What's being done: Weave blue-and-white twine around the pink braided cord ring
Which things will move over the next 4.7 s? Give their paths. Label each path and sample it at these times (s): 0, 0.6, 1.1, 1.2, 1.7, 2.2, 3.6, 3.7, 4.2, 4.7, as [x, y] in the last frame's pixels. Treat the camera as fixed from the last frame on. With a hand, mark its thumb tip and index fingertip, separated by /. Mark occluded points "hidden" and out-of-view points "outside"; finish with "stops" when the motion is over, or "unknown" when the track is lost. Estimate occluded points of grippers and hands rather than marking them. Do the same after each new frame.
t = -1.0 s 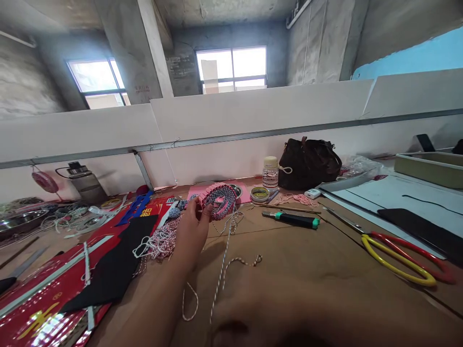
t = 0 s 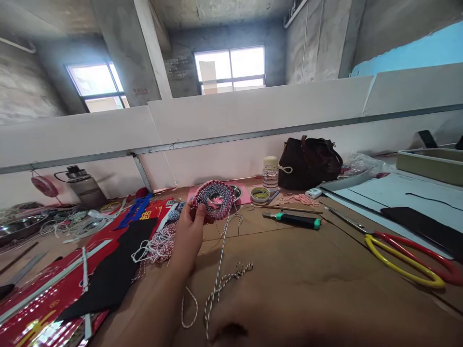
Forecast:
pink braided cord ring: [215, 200] [230, 205] [232, 208] [231, 208] [218, 198] [221, 201] [228, 203] [229, 204] [230, 206] [226, 206]
blue-and-white twine: [221, 275] [229, 282] [229, 282] [229, 281] [227, 282] [231, 281] stops
left hand: [205, 202]/[204, 202] [219, 207]/[219, 205] [219, 208]/[220, 206] [219, 208]/[219, 205] [208, 202]/[203, 200] [209, 205]/[204, 200] [218, 211]/[211, 202] [219, 211]/[212, 203] [220, 210]/[212, 202] [215, 205]/[210, 202]
right hand: [219, 336]/[219, 345] [242, 209]/[239, 211] [244, 207]/[240, 208] [245, 206]/[240, 206] [234, 260]/[235, 271] [241, 214]/[242, 217] [246, 207]/[248, 208] [246, 210]/[248, 214] [246, 209]/[248, 211] [234, 240]/[237, 247]

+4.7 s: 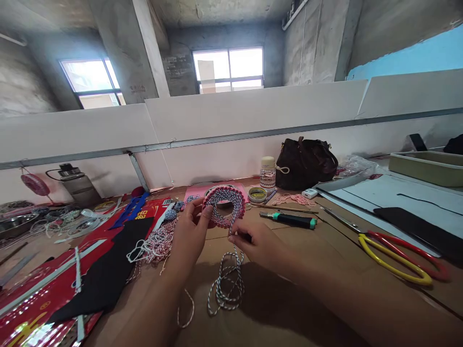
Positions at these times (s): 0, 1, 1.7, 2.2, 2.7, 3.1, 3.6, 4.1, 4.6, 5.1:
pink braided cord ring: [224, 205] [215, 197] [203, 193] [213, 195] [210, 195] [224, 202] [215, 198] [214, 198] [220, 201] [227, 204]
left hand: [213, 204]/[207, 201] [201, 200]/[197, 197] [192, 198]/[196, 200] [200, 200]/[202, 201] [200, 199]/[201, 201] [211, 203]/[213, 212] [203, 199]/[199, 202] [202, 199]/[197, 201] unknown
right hand: [231, 240]/[234, 246] [246, 224]/[228, 216] [243, 230]/[234, 230] [245, 229]/[235, 228] [244, 231]/[233, 233] [230, 264]/[218, 270] [228, 258]/[215, 236] [230, 246]/[220, 229] [231, 244]/[222, 225] [233, 241]/[223, 227]

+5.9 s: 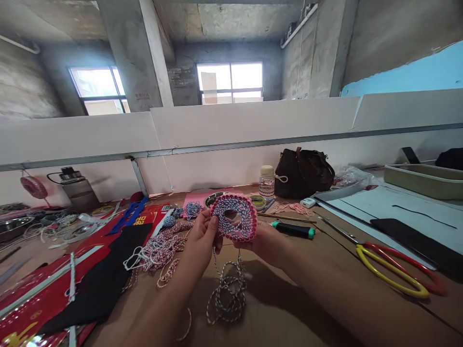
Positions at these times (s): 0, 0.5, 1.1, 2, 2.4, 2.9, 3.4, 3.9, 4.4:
pink braided cord ring: [234, 217] [231, 214] [219, 208] [226, 211] stops
blue-and-white twine: [229, 289] [227, 289] [223, 283] [233, 259] [237, 259] [241, 255] [235, 260] [260, 240] [256, 244]
left hand: [221, 214]/[218, 214] [218, 212]/[215, 212] [207, 207]/[206, 210] [213, 210]/[210, 210] stops
right hand: [237, 228]/[230, 227] [239, 224]/[235, 222] [241, 231]/[244, 230] [242, 220]/[245, 224] [256, 205]/[254, 205] [265, 196]/[265, 203] [234, 233]/[239, 240] [263, 199]/[261, 198] [243, 217]/[247, 221]

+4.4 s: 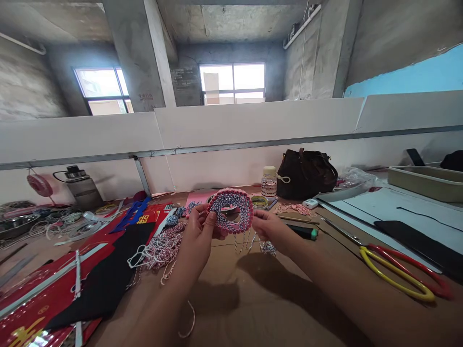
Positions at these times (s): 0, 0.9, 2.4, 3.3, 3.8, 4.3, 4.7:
pink braided cord ring: [230, 210] [231, 211] [235, 216] [234, 222] [229, 217] [216, 208] [215, 207]
blue-and-white twine: [259, 244] [262, 252] [266, 237] [260, 245] [258, 242] [232, 234] [235, 240]
left hand: [216, 210]/[211, 208] [217, 211]/[212, 209] [225, 214]/[220, 213] [221, 218]/[217, 216] [217, 215]/[212, 213] [205, 211]/[202, 208] [203, 209]/[199, 206]
right hand: [247, 217]/[251, 221] [242, 232]/[244, 238] [255, 209]/[253, 207] [250, 215]/[245, 218] [258, 213]/[251, 215] [239, 252]/[235, 259] [233, 260]/[238, 270]

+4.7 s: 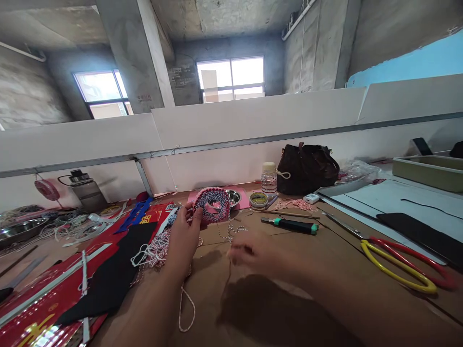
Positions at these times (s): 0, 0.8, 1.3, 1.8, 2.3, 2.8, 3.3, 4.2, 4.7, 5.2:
pink braided cord ring: [213, 205] [218, 206] [223, 206] [224, 207] [226, 209] [222, 207] [228, 210] [218, 205] [227, 209] [227, 210]
blue-and-white twine: [232, 237] [227, 249] [251, 242] [249, 243] [248, 244] [228, 279] [241, 261] [229, 288] [230, 283] [225, 295]
left hand: [201, 207]/[197, 204] [208, 209]/[202, 205] [213, 213]/[206, 205] [216, 214]/[209, 205] [217, 213]/[211, 206] [213, 211]/[207, 206] [220, 217]/[214, 208] [208, 208]/[202, 204] [219, 214]/[211, 207] [218, 212]/[211, 208]
right hand: [230, 256]/[236, 266] [226, 326]/[223, 331] [244, 210]/[244, 211] [241, 216]/[242, 218] [243, 217]/[244, 218] [227, 262]/[229, 269] [245, 215]/[245, 215] [233, 232]/[236, 236] [242, 214]/[244, 217] [234, 238]/[237, 241]

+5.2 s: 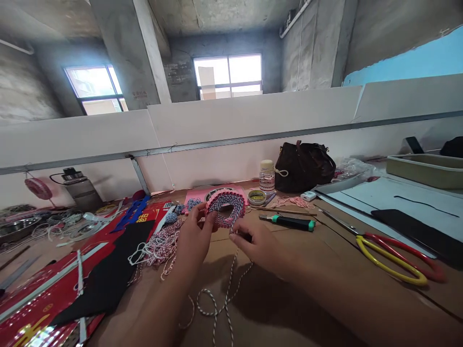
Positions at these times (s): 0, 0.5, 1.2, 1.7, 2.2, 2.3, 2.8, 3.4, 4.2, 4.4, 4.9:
pink braided cord ring: [226, 207] [228, 207] [223, 208] [219, 205] [218, 204] [217, 202] [215, 200] [216, 201] [225, 204] [229, 205] [220, 202]
blue-and-white twine: [224, 291] [223, 293] [219, 302] [218, 304] [223, 293] [222, 293] [222, 295] [220, 295] [222, 296] [222, 299] [220, 296]
left hand: [217, 209]/[210, 206] [216, 207]/[213, 208] [210, 205]/[209, 210] [203, 204]/[202, 205] [204, 204]/[203, 206] [204, 204]/[204, 208] [205, 203]/[204, 206] [210, 203]/[203, 208] [215, 207]/[208, 204] [217, 209]/[212, 206] [208, 204]/[205, 204]
right hand: [233, 235]/[236, 238] [227, 245]/[231, 254] [237, 256]/[215, 249] [236, 247]/[220, 250] [238, 232]/[230, 236] [235, 240]/[227, 245] [230, 242]/[225, 245] [233, 242]/[222, 245] [241, 236]/[228, 239] [233, 241]/[229, 248] [225, 246]/[224, 242]

